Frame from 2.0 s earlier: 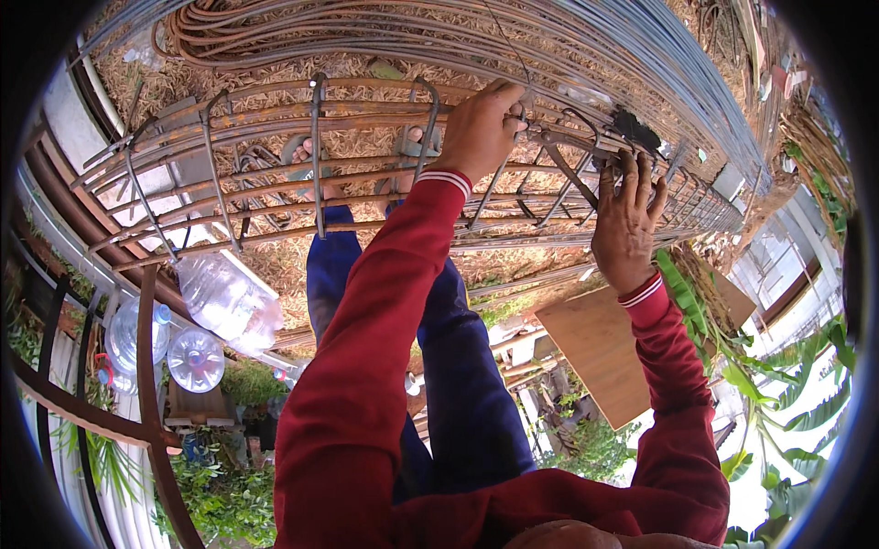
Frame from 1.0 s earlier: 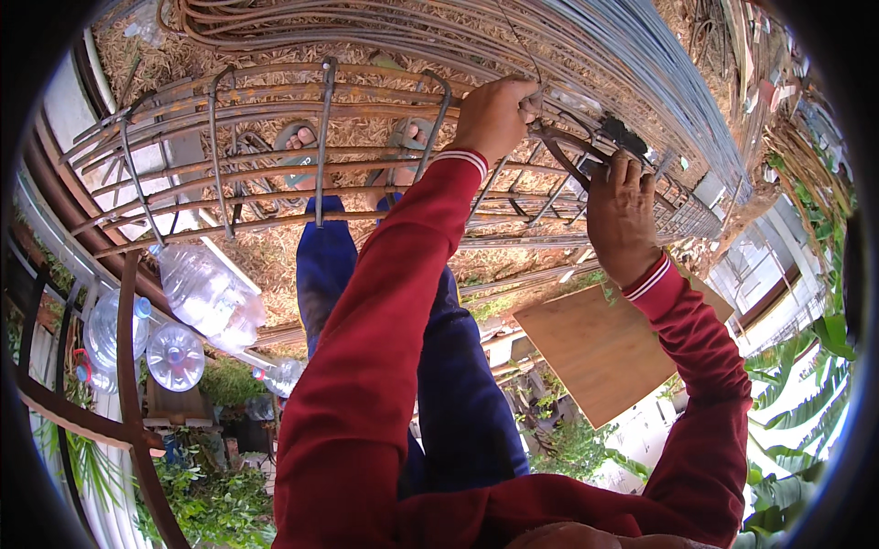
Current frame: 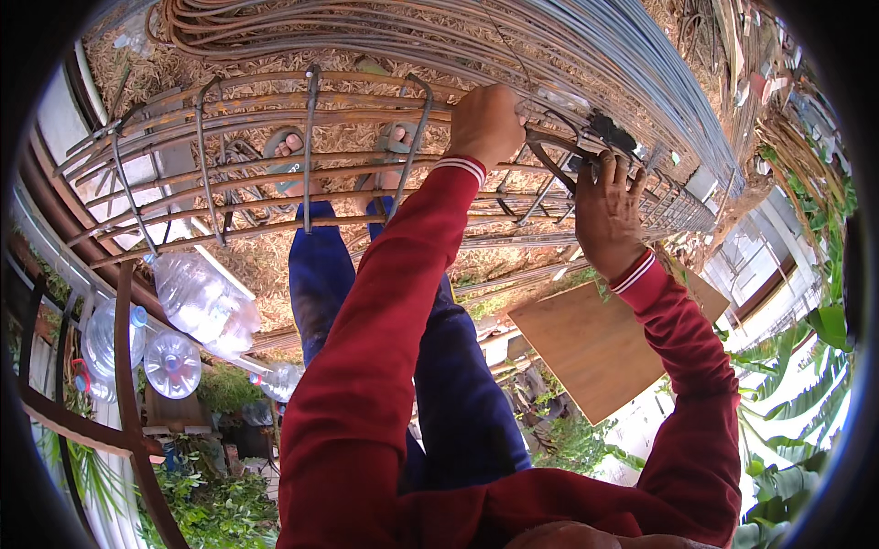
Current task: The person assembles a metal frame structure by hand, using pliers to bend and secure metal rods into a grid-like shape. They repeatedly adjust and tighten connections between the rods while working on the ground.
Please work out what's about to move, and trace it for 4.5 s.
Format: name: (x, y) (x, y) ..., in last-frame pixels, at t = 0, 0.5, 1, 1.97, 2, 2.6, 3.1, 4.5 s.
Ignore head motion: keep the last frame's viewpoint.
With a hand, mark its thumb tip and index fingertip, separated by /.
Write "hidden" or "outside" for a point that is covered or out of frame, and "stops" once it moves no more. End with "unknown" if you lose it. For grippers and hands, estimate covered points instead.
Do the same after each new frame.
metal pliers: (558, 155) (550, 155) (552, 164) (550, 175) (550, 175) (547, 161) (543, 186) (557, 176)
thin tie wire: (522, 66) (520, 66) (523, 71) (523, 71) (523, 71) hidden hidden (497, 67)
left hand: (519, 116)/(514, 116) (522, 116)/(512, 111) (540, 183)/(519, 195) (548, 182)/(551, 191) (547, 176)/(553, 187) (565, 167)/(561, 180) (532, 141)/(540, 157) (493, 113)/(492, 114)
right hand: (582, 194)/(592, 159) (587, 197)/(582, 174) (574, 210)/(582, 168) (589, 180)/(585, 174) (589, 177)/(585, 171) (587, 213)/(582, 176) (542, 220)/(534, 217) (563, 197)/(558, 211)

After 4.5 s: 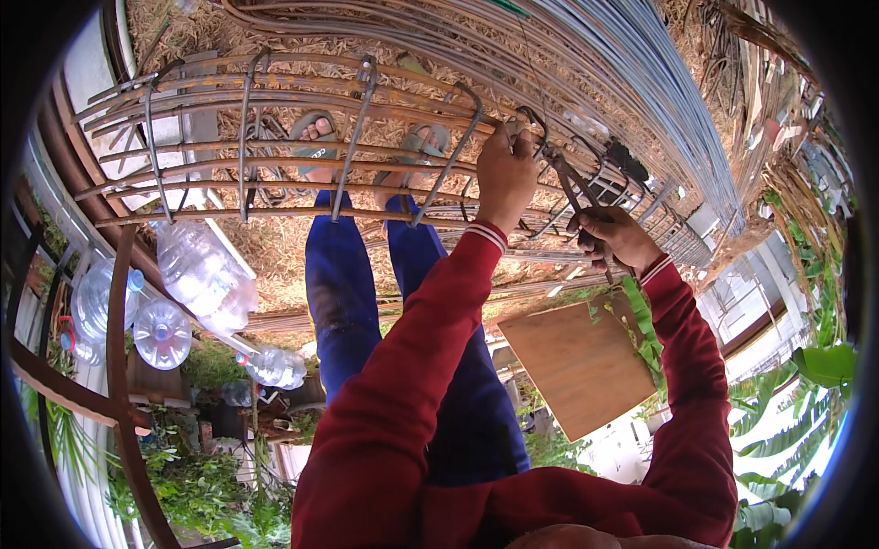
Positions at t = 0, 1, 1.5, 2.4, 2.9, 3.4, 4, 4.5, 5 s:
metal pliers: (577, 199) (548, 210) (563, 192) (562, 179) (558, 177) (553, 178) (541, 174) (535, 183) (543, 184)
thin tie wire: (538, 89) (543, 74) (541, 73) (528, 67) (538, 69) (569, 87) stops
left hand: (528, 132)/(526, 132) (546, 109)/(548, 115) (555, 103)/(550, 108) (540, 104)/(531, 108) (536, 99)/(515, 99) (574, 194)/(535, 194) (562, 165)/(554, 193) (544, 140)/(520, 148) (531, 37)/(535, 50)
right hand: (580, 220)/(572, 232) (552, 241)/(553, 218) (586, 227)/(585, 201) (572, 208)/(584, 187) (554, 202)/(567, 204) (539, 208)/(545, 215) (532, 225)/(542, 220) (526, 215)/(530, 226) (536, 211)/(534, 219)

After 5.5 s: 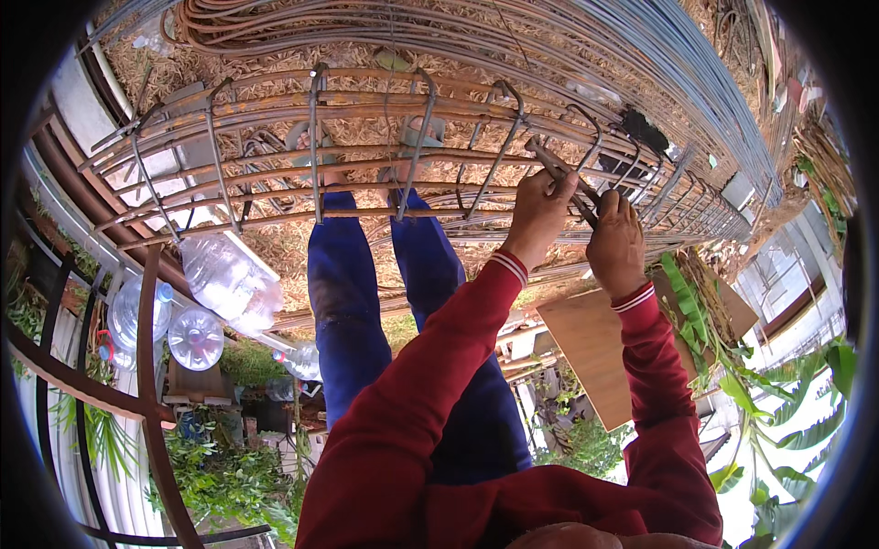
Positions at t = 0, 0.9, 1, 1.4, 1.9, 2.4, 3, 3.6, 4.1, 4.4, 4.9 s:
metal pliers: (566, 178) (553, 168) (551, 170) (559, 166) (563, 166) (539, 190) (541, 198) (552, 153) (535, 157) (563, 192) (561, 154)
left hand: (573, 171)/(578, 185) (557, 162)/(562, 178) (556, 164)/(560, 179) (561, 157)/(570, 173) (569, 148)/(567, 177) (549, 138)/(549, 160) (554, 130)/(551, 160) (568, 129)/(564, 151) (554, 155)/(530, 163) (561, 128)/(573, 159) (561, 122)/(579, 147)
right hand: (601, 216)/(604, 202) (577, 219)/(587, 197) (576, 221)/(586, 201) (583, 217)/(595, 199) (580, 196)/(593, 198) (540, 204)/(531, 228) (535, 212)/(527, 217) (585, 223)/(585, 225) (529, 232)/(527, 242) (567, 223)/(558, 233) (582, 203)/(596, 182)

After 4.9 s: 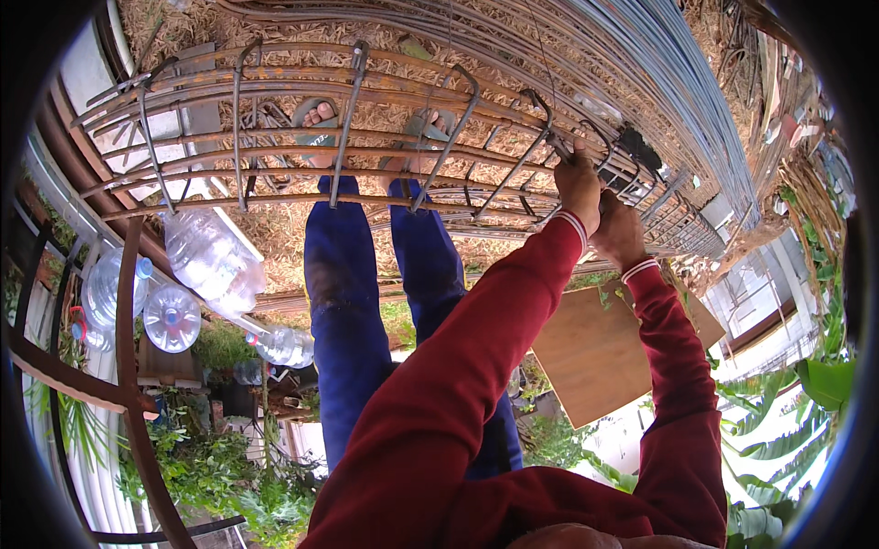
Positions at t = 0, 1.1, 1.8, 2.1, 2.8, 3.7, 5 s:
metal pliers: (570, 165) (576, 183) (576, 197) (560, 206) (527, 209) (528, 223) (528, 223)
thin tie wire: hidden hidden hidden hidden (429, 76) (373, 254) (287, 287)
left hand: (575, 136)/(587, 161) (583, 145)/(584, 165) (575, 150)/(578, 167) (544, 177)/(527, 181) (418, 122)/(411, 122) (326, 208)/(340, 209) (146, 138)/(142, 122)
right hand: (583, 213)/(596, 194) (570, 221)/(573, 232) (566, 236)/(579, 211) (574, 237)/(545, 250) (500, 237)/(535, 226) (426, 306)/(416, 302) (324, 297)/(311, 295)

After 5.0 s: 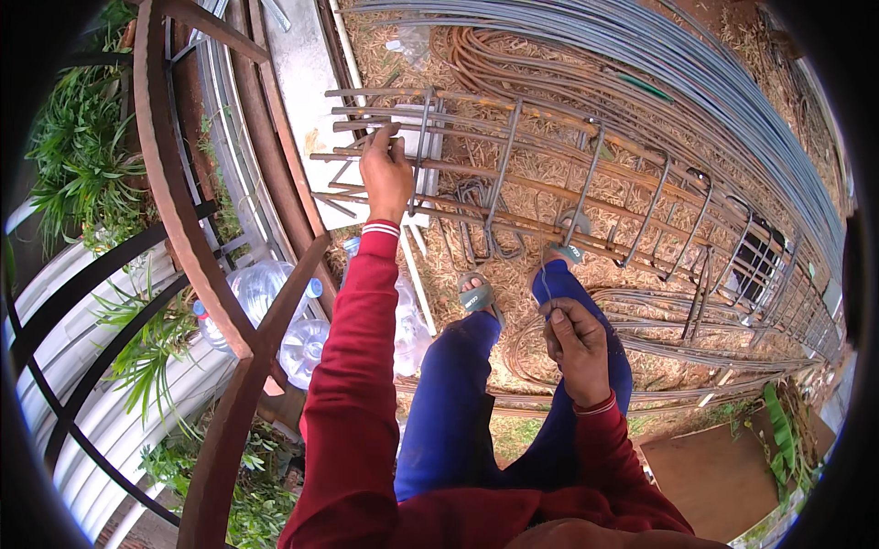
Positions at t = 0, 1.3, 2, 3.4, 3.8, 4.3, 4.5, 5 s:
thin tie wire: (544, 274) (639, 259) (624, 245) (644, 185) (509, 133) (449, 121) (446, 123) (461, 118)
long rusty rebar rod: hidden hidden hidden (566, 157) (566, 147) (563, 156) (560, 155) (560, 137)
left hand: (400, 142)/(399, 128) (407, 142)/(405, 134) (444, 343)/(442, 339) (404, 123)/(409, 105) (421, 118)/(416, 100) (422, 129)/(414, 117) (421, 130)/(414, 115) (438, 186)/(408, 139)
right hand: (557, 312)/(543, 312) (602, 319)/(598, 301) (595, 310)/(589, 292) (636, 261)/(625, 237) (546, 176)/(552, 182) (466, 127)/(486, 116) (465, 128)/(479, 120) (467, 124)/(477, 116)

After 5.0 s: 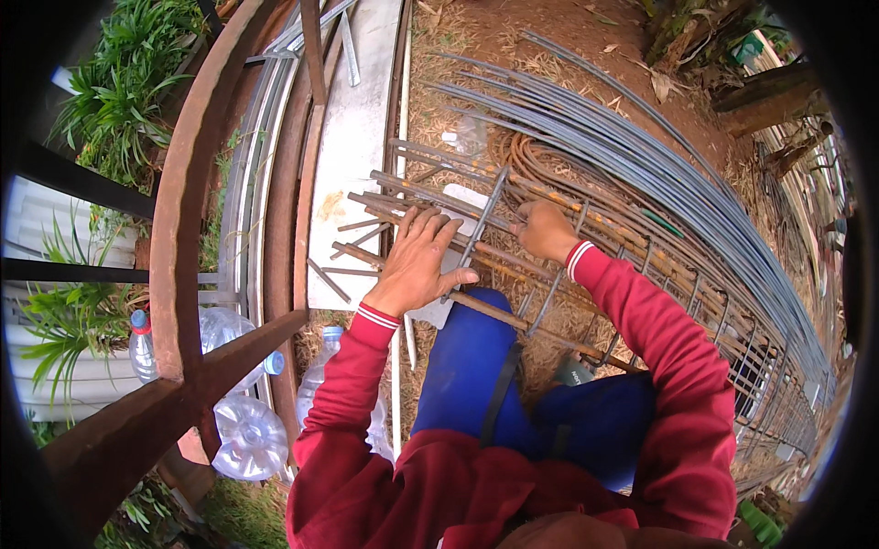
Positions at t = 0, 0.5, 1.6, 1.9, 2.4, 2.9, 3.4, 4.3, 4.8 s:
metal pliers: (714, 411) (714, 411) (714, 411) (719, 396) (738, 387) (606, 218) (532, 278) (528, 284) (523, 286)
thin tie wire: (505, 220) (505, 224) (454, 282) (347, 149) hidden hidden hidden hidden hidden
long rusty rebar rod: (591, 261) (587, 264) (673, 324) (673, 324) (636, 300) (585, 277) (577, 273) stops
left hand: (479, 276)/(456, 219) (462, 256)/(453, 224) (402, 210)/(428, 219) (348, 168)/(367, 175) (426, 222)/(422, 219) (443, 225)/(439, 224) (445, 225)/(440, 227) (443, 224)/(437, 233) (440, 224)/(432, 234)
right hand: (511, 227)/(520, 223) (513, 229)/(522, 224) (497, 380)/(514, 337) (709, 394)/(732, 381) (718, 401)/(715, 403) (587, 258)/(587, 258) (543, 274)/(552, 287) (539, 272)/(545, 304) (528, 290)/(538, 310)

